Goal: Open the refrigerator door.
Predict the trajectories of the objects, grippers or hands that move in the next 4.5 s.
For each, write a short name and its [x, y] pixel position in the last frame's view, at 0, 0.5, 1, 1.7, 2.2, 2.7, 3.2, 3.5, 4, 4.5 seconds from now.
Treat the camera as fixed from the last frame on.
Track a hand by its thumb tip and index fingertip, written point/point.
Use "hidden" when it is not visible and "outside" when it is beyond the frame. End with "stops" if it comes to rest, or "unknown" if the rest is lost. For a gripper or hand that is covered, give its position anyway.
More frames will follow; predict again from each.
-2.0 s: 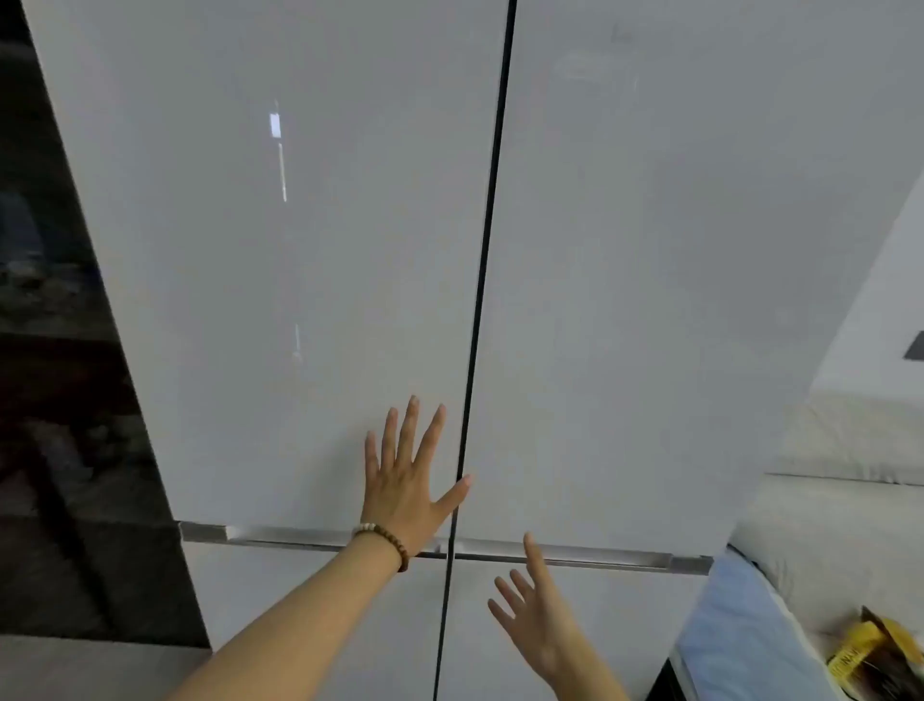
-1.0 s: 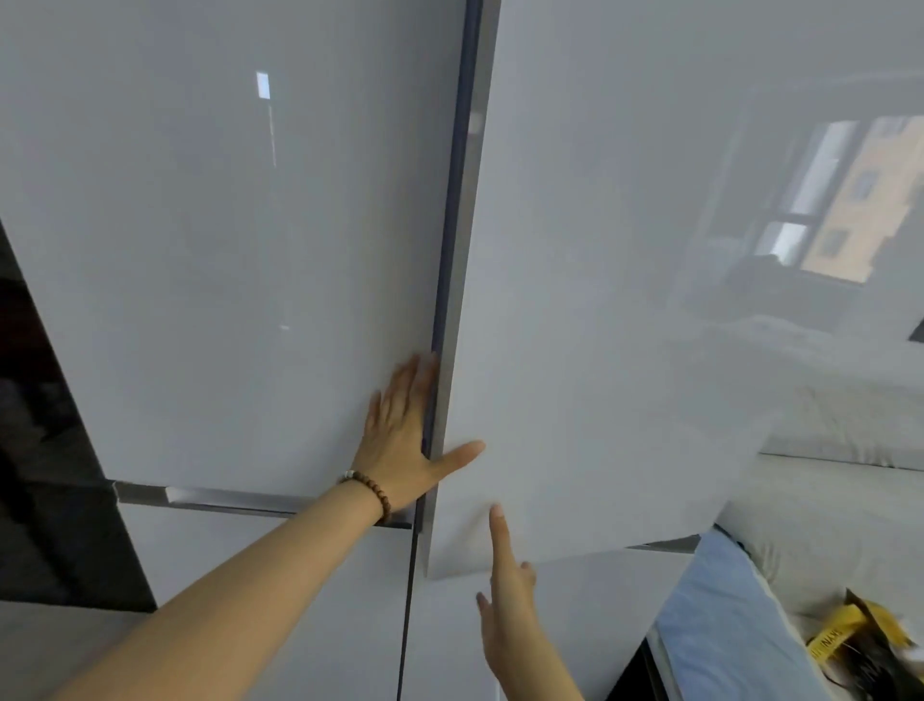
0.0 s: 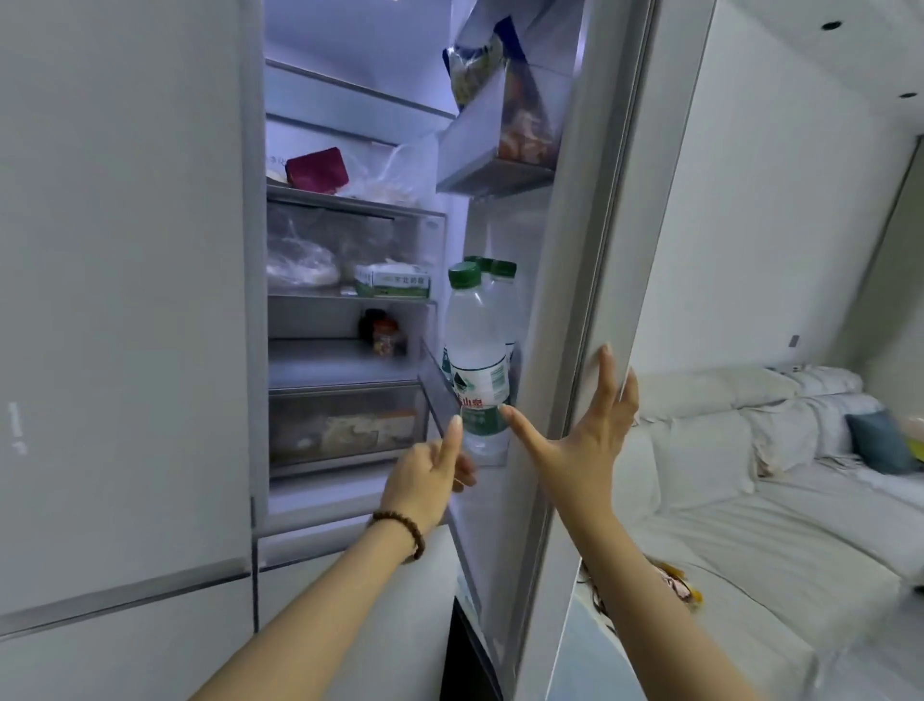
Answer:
white right-hinged refrigerator door: [563, 289] [621, 247] [625, 250] [625, 236] stops
white left-hinged refrigerator door: [123, 289] [123, 289] [123, 289] [123, 289] [77, 345] [58, 350] [38, 334] outside outside outside
left hand: [459, 416]/[476, 465] [588, 397]/[581, 368] [579, 395]/[562, 368] [233, 435]/[200, 396] [244, 450]/[199, 404] [236, 487]/[159, 436] [119, 601]/[13, 549] outside unknown
right hand: [505, 406]/[605, 344] [611, 391]/[681, 341] [623, 371]/[699, 327] [275, 485]/[280, 506] [253, 501]/[232, 533] [273, 552]/[270, 573] [221, 491]/[181, 494] [105, 537]/[1, 590] outside outside

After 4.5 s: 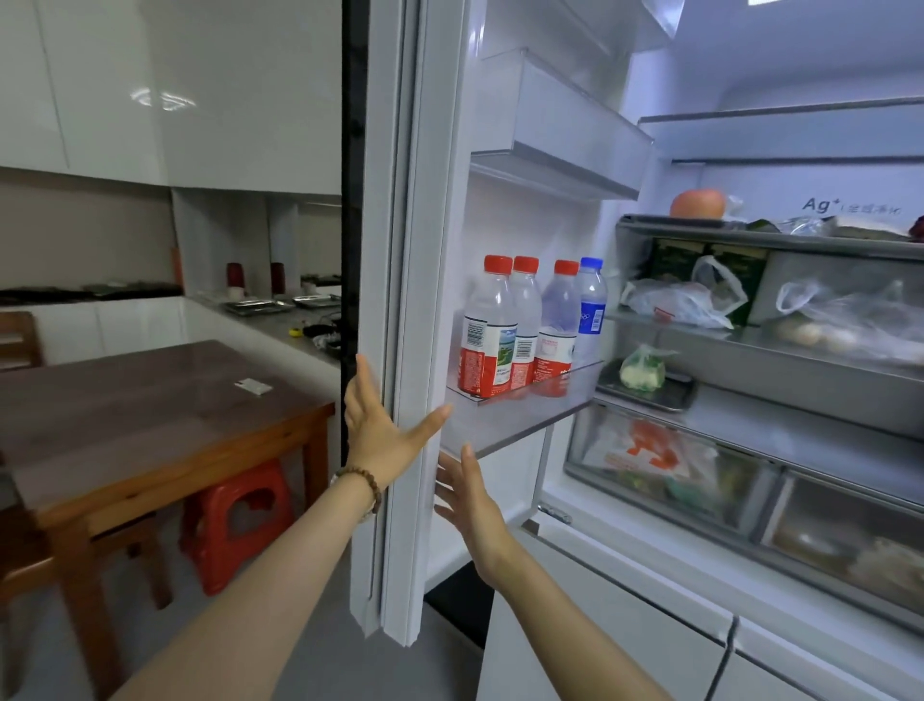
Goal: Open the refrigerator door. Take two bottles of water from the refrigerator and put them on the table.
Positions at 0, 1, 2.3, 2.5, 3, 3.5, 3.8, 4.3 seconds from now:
white left-hinged refrigerator door: [476, 267] [519, 251] stops
green-capped water bottle: hidden hidden hidden hidden hidden [709, 504] [50, 370] [5, 346]
green-capped water bottle: hidden hidden hidden hidden hidden [486, 515] outside outside
left hand: [454, 409]/[361, 352] outside unknown
right hand: [463, 445]/[423, 446] outside unknown

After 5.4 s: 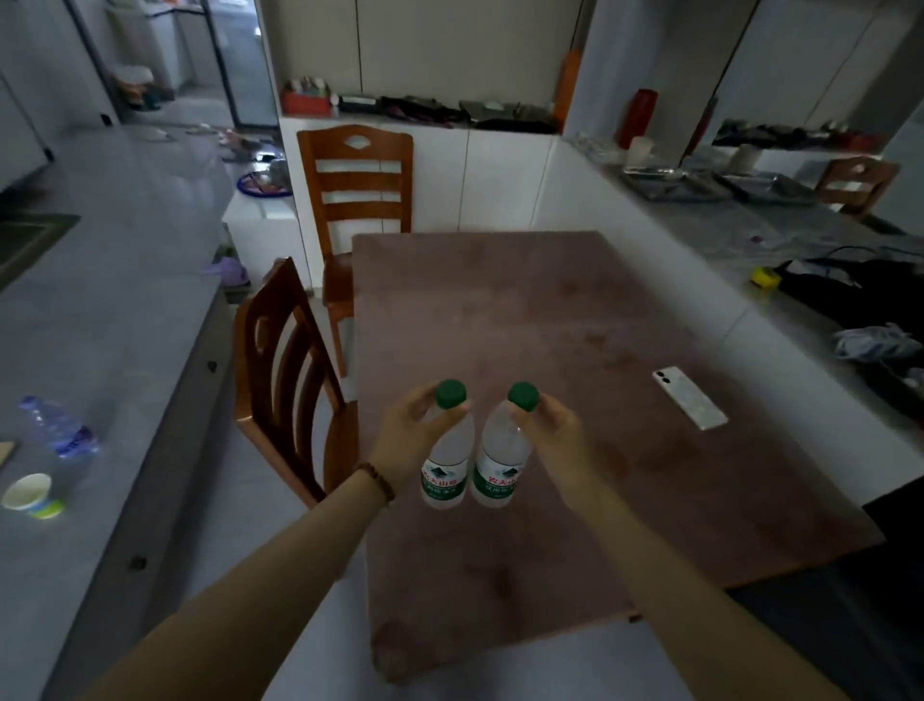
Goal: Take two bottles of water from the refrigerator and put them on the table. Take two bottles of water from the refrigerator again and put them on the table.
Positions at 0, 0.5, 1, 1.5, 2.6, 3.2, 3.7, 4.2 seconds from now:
left hand: [468, 406]/[462, 387] [477, 408]/[468, 396] [469, 484]/[443, 437] [458, 521]/[435, 489] unknown
right hand: [508, 408]/[509, 399] [500, 419]/[503, 398] [489, 483]/[503, 426] [508, 492]/[534, 439] unknown

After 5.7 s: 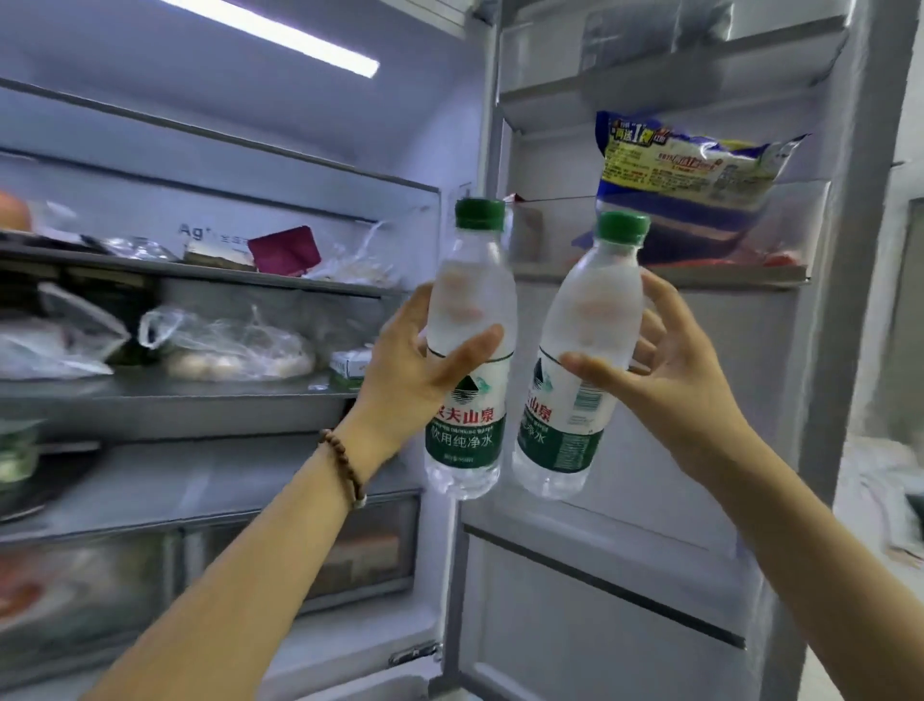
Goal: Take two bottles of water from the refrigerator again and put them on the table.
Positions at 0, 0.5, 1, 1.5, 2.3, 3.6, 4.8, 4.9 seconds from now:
green-capped water bottle: [580, 361] outside hidden hidden hidden hidden hidden hidden

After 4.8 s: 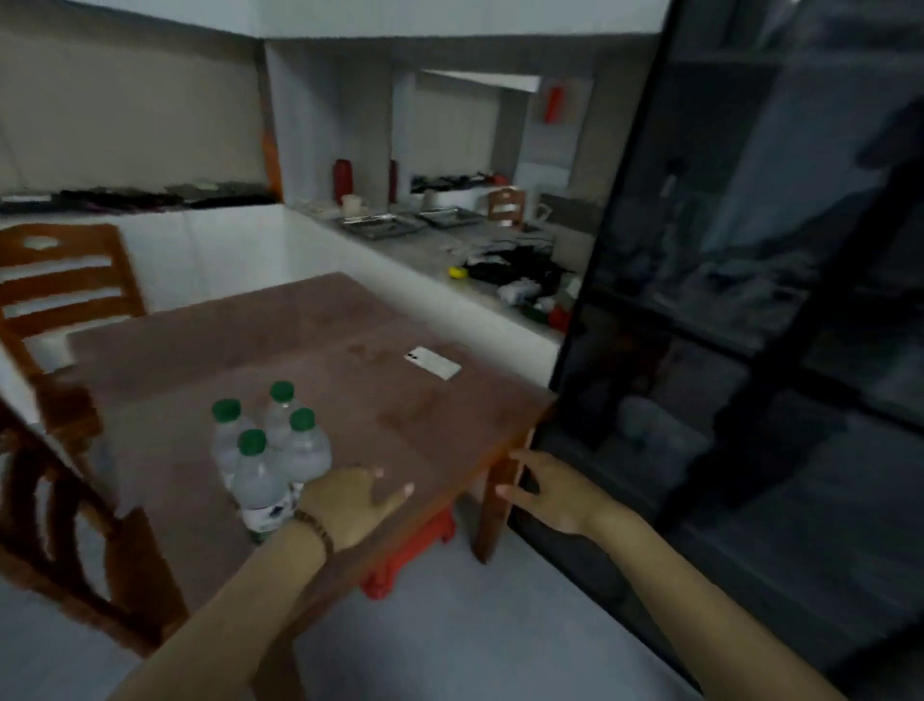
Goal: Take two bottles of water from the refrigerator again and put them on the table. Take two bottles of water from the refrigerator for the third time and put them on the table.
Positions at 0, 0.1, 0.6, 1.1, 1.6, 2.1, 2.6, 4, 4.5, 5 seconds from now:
left hand: [413, 481]/[386, 464] [466, 504]/[440, 478] unknown
right hand: [490, 484]/[497, 459] [557, 521]/[570, 477] unknown

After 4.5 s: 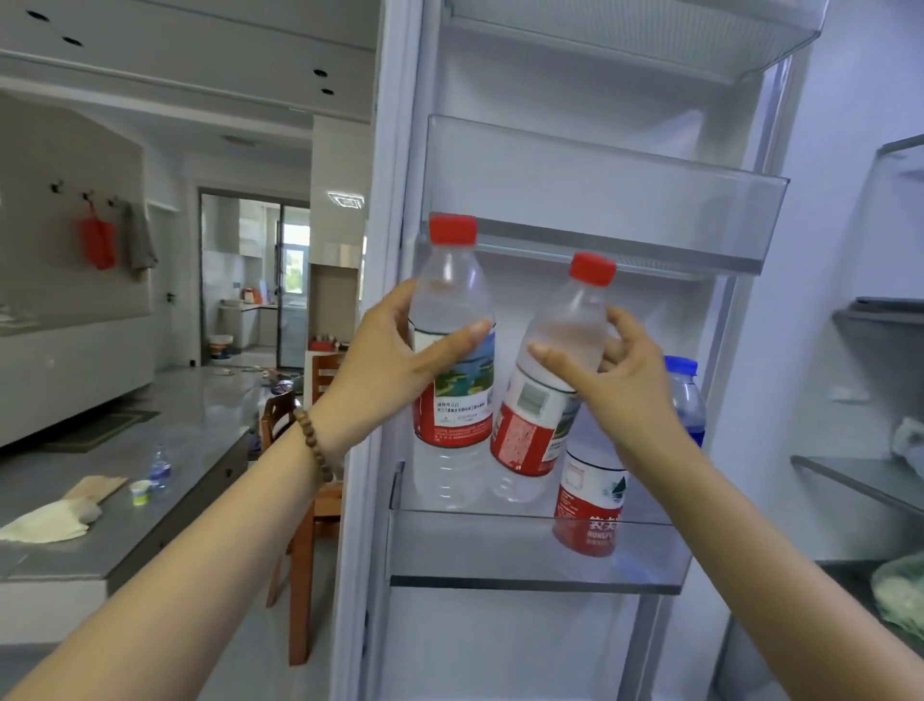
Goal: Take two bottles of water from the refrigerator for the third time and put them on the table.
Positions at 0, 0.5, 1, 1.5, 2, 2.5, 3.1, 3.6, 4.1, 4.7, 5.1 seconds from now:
red-capped water bottle: [452, 361] [280, 388] outside [44, 414] [219, 368] [331, 369] [378, 400] [376, 418] [375, 426] [375, 422] [369, 421]
red-capped water bottle: [550, 380] [409, 412] [70, 445] [133, 418] [268, 385] [367, 379] [402, 402] [393, 422] [392, 427] [390, 424] [386, 421]
left hand: [490, 329]/[472, 289] [303, 322]/[313, 289] outside [49, 376]/[65, 355] [227, 347]/[224, 335] [339, 356]/[335, 348] [385, 392]/[385, 384] [381, 411]/[379, 401] [380, 418]/[379, 408] [378, 406]/[379, 404] [372, 406]/[373, 403]
right hand: [533, 345]/[578, 296] [392, 352]/[404, 294] [26, 393]/[99, 345] [105, 391]/[148, 361] [257, 367]/[277, 351] [357, 368]/[373, 355] [394, 396]/[401, 386] [386, 417]/[393, 407] [382, 421]/[390, 414] [388, 411]/[388, 406] [382, 408]/[383, 401]

